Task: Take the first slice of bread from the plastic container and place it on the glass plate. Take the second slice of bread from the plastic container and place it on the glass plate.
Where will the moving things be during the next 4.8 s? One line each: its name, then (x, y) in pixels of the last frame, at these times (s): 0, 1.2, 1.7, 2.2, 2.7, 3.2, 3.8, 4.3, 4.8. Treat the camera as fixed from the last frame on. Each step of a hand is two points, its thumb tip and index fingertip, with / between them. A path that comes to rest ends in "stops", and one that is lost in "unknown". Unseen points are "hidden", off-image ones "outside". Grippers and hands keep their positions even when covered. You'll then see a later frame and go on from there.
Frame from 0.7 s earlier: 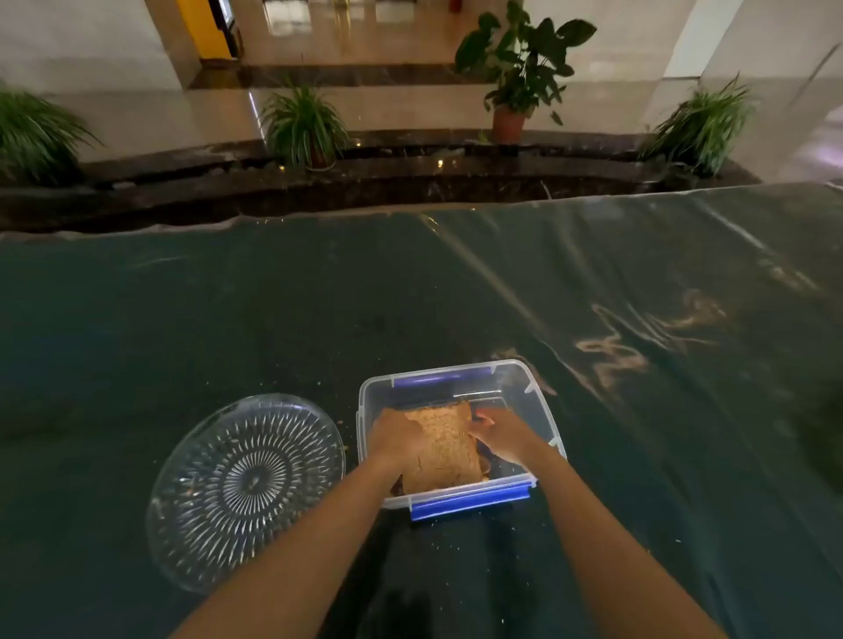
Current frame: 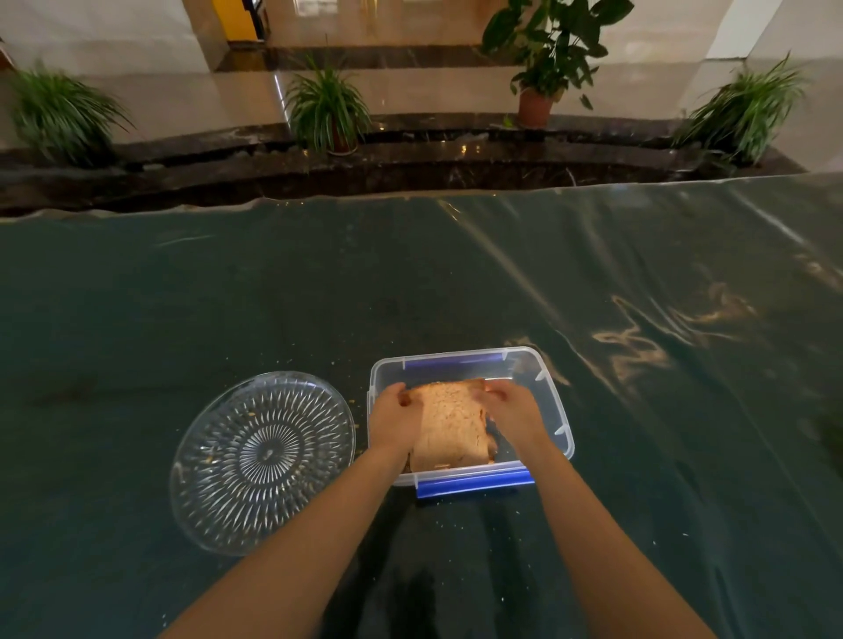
brown sliced bread: (449, 424) (275, 424) (284, 419) (273, 418) (264, 404) stops
brown sliced bread: hidden (444, 430) (444, 430) (444, 430) (444, 430) (449, 430) (449, 425) (394, 386) (260, 425)
left hand: (414, 392)/(407, 382) (220, 401)/(212, 400) (229, 405)/(231, 395) (213, 401)/(224, 373) (370, 383)/(388, 373) (421, 399)/(428, 411) (427, 402)/(429, 407) (355, 369)/(358, 360) (215, 418)/(227, 404)
right hand: (476, 390)/(482, 392) (288, 387)/(298, 387) (301, 385)/(311, 381) (295, 390)/(317, 370) (406, 371)/(412, 363) (476, 412)/(483, 408) (466, 396)/(473, 402) (412, 352)/(424, 352) (270, 390)/(281, 400)

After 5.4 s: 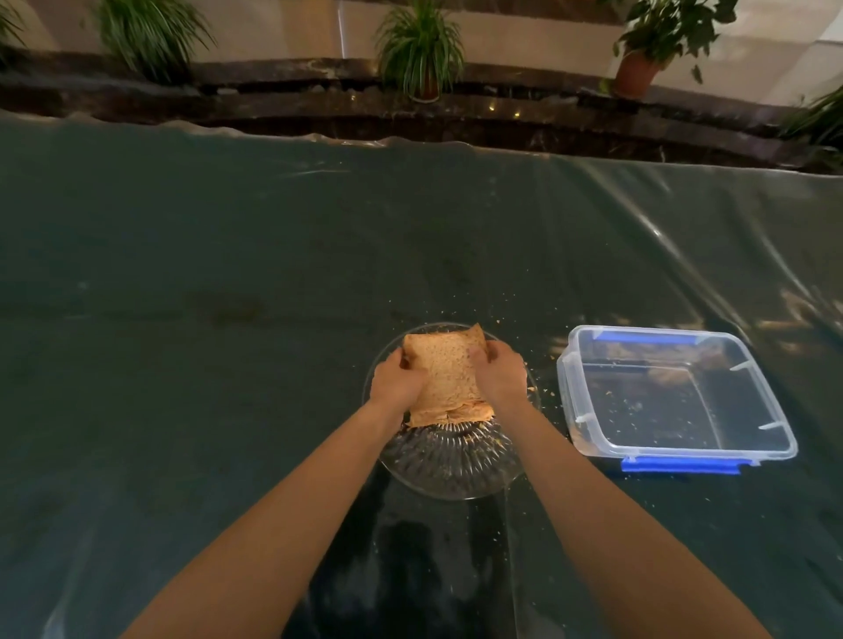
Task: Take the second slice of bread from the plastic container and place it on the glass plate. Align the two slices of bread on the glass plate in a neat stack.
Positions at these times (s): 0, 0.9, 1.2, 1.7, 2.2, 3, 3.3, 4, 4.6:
brown sliced bread: (445, 375) (444, 370) (448, 372) (448, 391) (447, 392) (447, 395) (449, 402) (448, 413) (447, 421)
left hand: (424, 369)/(414, 349) (424, 355)/(417, 350) (427, 358)/(417, 350) (428, 378)/(415, 365) (429, 377)/(412, 366) (421, 386)/(406, 366) (422, 406)/(414, 380) (426, 412)/(410, 386) (418, 416)/(410, 395)
right hand: (472, 345)/(480, 347) (464, 352)/(471, 363) (468, 353)/(471, 355) (468, 365)/(471, 372) (468, 368)/(477, 372) (476, 378)/(489, 364) (480, 392)/(494, 372) (473, 407)/(487, 390) (480, 408)/(491, 396)

